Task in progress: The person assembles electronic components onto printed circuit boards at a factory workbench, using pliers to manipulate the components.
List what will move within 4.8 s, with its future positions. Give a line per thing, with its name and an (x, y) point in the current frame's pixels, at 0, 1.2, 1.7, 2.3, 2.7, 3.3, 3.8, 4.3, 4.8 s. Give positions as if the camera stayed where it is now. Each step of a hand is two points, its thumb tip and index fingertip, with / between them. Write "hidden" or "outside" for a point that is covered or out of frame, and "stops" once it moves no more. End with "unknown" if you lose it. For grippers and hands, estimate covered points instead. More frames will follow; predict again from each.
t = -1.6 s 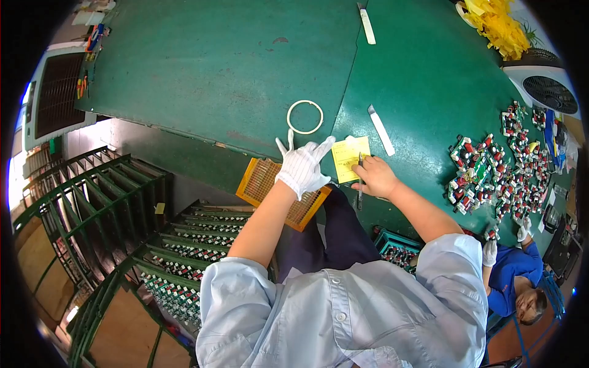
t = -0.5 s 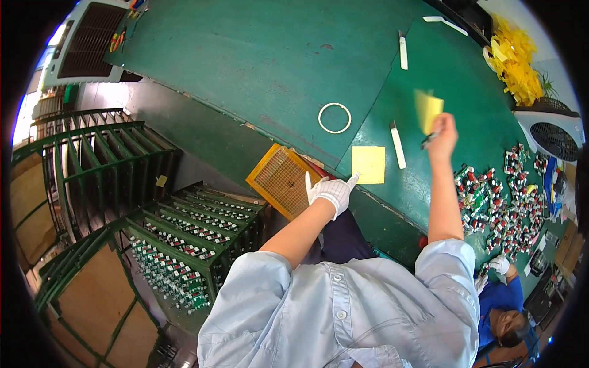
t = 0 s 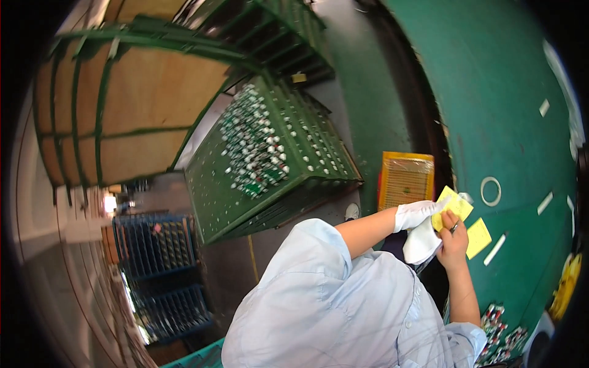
yellow note with handwriting: (453, 206) (273, 218) (294, 209) hidden hidden hidden hidden hidden hidden
ballpoint pen: (445, 237) (274, 210) (274, 212) (274, 209) (276, 209) (277, 208) (275, 205) (277, 209) (278, 212)
left hand: (444, 199)/(452, 214) (304, 220)/(310, 218) (316, 209)/(322, 210) (327, 204)/(320, 189) (328, 207)/(323, 191) (323, 208)/(317, 194) (298, 215)/(302, 216) (297, 219)/(299, 218) (295, 222)/(297, 224)
right hand: (438, 235)/(442, 232) (292, 202)/(287, 198) (292, 197)/(290, 194) (293, 194)/(292, 190) (294, 198)/(290, 196) (296, 199)/(289, 193) (295, 197)/(296, 194) stops

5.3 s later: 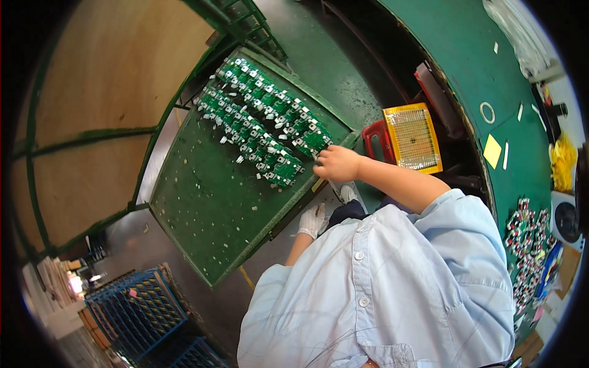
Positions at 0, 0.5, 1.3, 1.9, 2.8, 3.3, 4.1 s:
ballpoint pen: (330, 184) (415, 187) (470, 172) (461, 151) (524, 163) (546, 169) (546, 169)
left hand: (323, 205)/(319, 208) (315, 207)/(309, 216) (367, 176)/(356, 188) (367, 175)/(352, 180) (438, 105)/(437, 108) (444, 127)/(429, 140) (447, 156)/(440, 168)
right hand: (325, 175)/(324, 169) (424, 179)/(426, 174) (487, 167)/(488, 165) (463, 150)/(473, 144) (450, 137)/(437, 127) (432, 148)/(432, 150) (437, 168)/(437, 172)

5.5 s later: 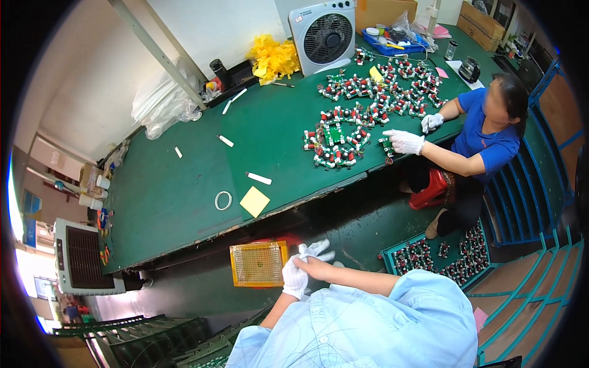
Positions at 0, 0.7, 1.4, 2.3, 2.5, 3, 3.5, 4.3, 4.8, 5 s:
green-framed hinged wooden shelf: (118, 339) (118, 339) (118, 339) (118, 339) hidden hidden outside outside outside outside
left hand: (304, 260)/(306, 256) (321, 267)/(320, 265) (339, 270)/(338, 270) outside unknown
right hand: (292, 256)/(292, 256) (300, 244)/(298, 237) (297, 250)/(301, 236) (293, 313)/(297, 313) (287, 329)/(297, 324) (299, 329)/(309, 324) (321, 309)/(329, 303) (362, 277)/(365, 274) (339, 277)/(346, 276) (342, 280)/(347, 276)

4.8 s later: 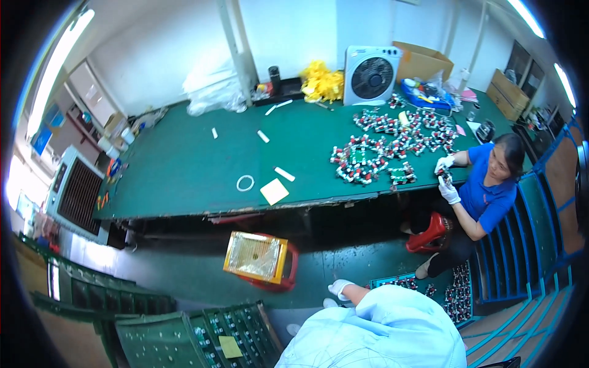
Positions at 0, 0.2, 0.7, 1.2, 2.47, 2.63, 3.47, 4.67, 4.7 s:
green-framed hinged wooden shelf: (156, 345) (156, 345) (156, 345) (156, 345) (156, 345) (156, 345) (172, 326) (172, 334) (172, 334)
red stool with yellow grid seat: (256, 257) (256, 257) (256, 257) (256, 257) (256, 257) (256, 257) (255, 261) (310, 275) (311, 277)
left hand: outside outside outside/(193, 365) outside/(190, 367) (194, 333)/(176, 326) (186, 318)/(172, 309) (175, 322)/(173, 316) (165, 328)/(164, 323) (165, 328)/(164, 323)
right hand: (326, 288)/(333, 290) (328, 293)/(333, 292) (339, 295)/(341, 294) (343, 291)/(341, 289) (346, 287)/(348, 286) (334, 284)/(339, 287) (290, 260)/(299, 261) (320, 270)/(325, 262) (313, 272)/(319, 264)

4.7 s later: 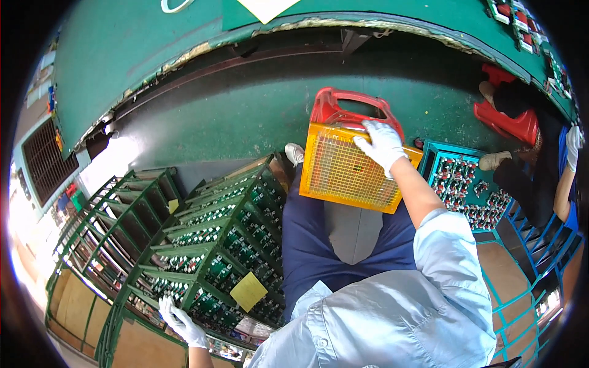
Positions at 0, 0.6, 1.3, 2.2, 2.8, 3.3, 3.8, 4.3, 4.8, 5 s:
yellow sticky note pad: (267, 7) (267, 7) (267, 7) (267, 7) (267, 7) (267, 7) outside outside hidden hidden
green-framed hinged wooden shelf: (184, 324) (176, 320) (189, 327) (188, 330) (191, 345) outside outside hidden hidden hidden
red stool with yellow grid seat: (359, 168) (358, 175) (363, 175) (363, 186) (368, 154) stops
left hand: (174, 309)/(169, 300) (172, 310)/(166, 300) (177, 319)/(170, 308) (182, 309)/(175, 299) (168, 281)/(163, 280) (174, 276)/(147, 273) outside (300, 4)/outside unknown
right hand: (357, 139)/(367, 121) (350, 144)/(365, 124) (365, 120)/(368, 124) (349, 141)/(357, 137) (308, 203)/(303, 185) (333, 183)/(329, 178) (394, 130)/(388, 122) outside outside outside

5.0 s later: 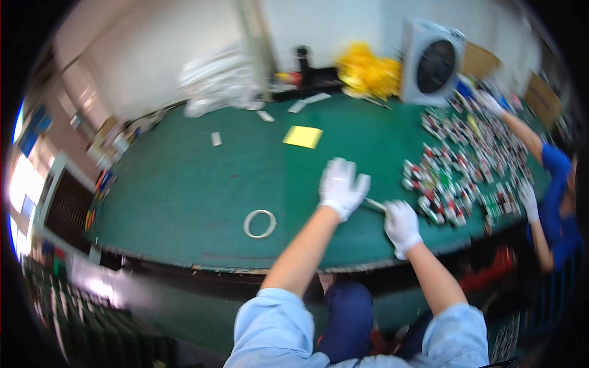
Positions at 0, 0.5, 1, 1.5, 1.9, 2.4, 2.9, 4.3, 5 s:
white-handled knife: (375, 204) (396, 304) (419, 335) (429, 348) (435, 340) (440, 347) (464, 344) (507, 352) outside
wired pair of green circuit boards: hidden (439, 342) (439, 342) (439, 342) (439, 342) (439, 342) (454, 336) (489, 353) (379, 366)
left hand: (363, 179)/(348, 164) (345, 315)/(346, 295) (413, 340)/(423, 319) (381, 346)/(387, 329) (371, 350)/(377, 333) (375, 348)/(379, 333) (387, 341)/(394, 325) (428, 324)/(429, 331) (347, 325)/(373, 306)
right hand: (388, 213)/(385, 205) (383, 307)/(386, 301) (437, 339)/(435, 334) (424, 346)/(428, 349) (427, 342)/(435, 342) (434, 343)/(433, 345) (454, 341)/(449, 343) (486, 356)/(482, 357) outside

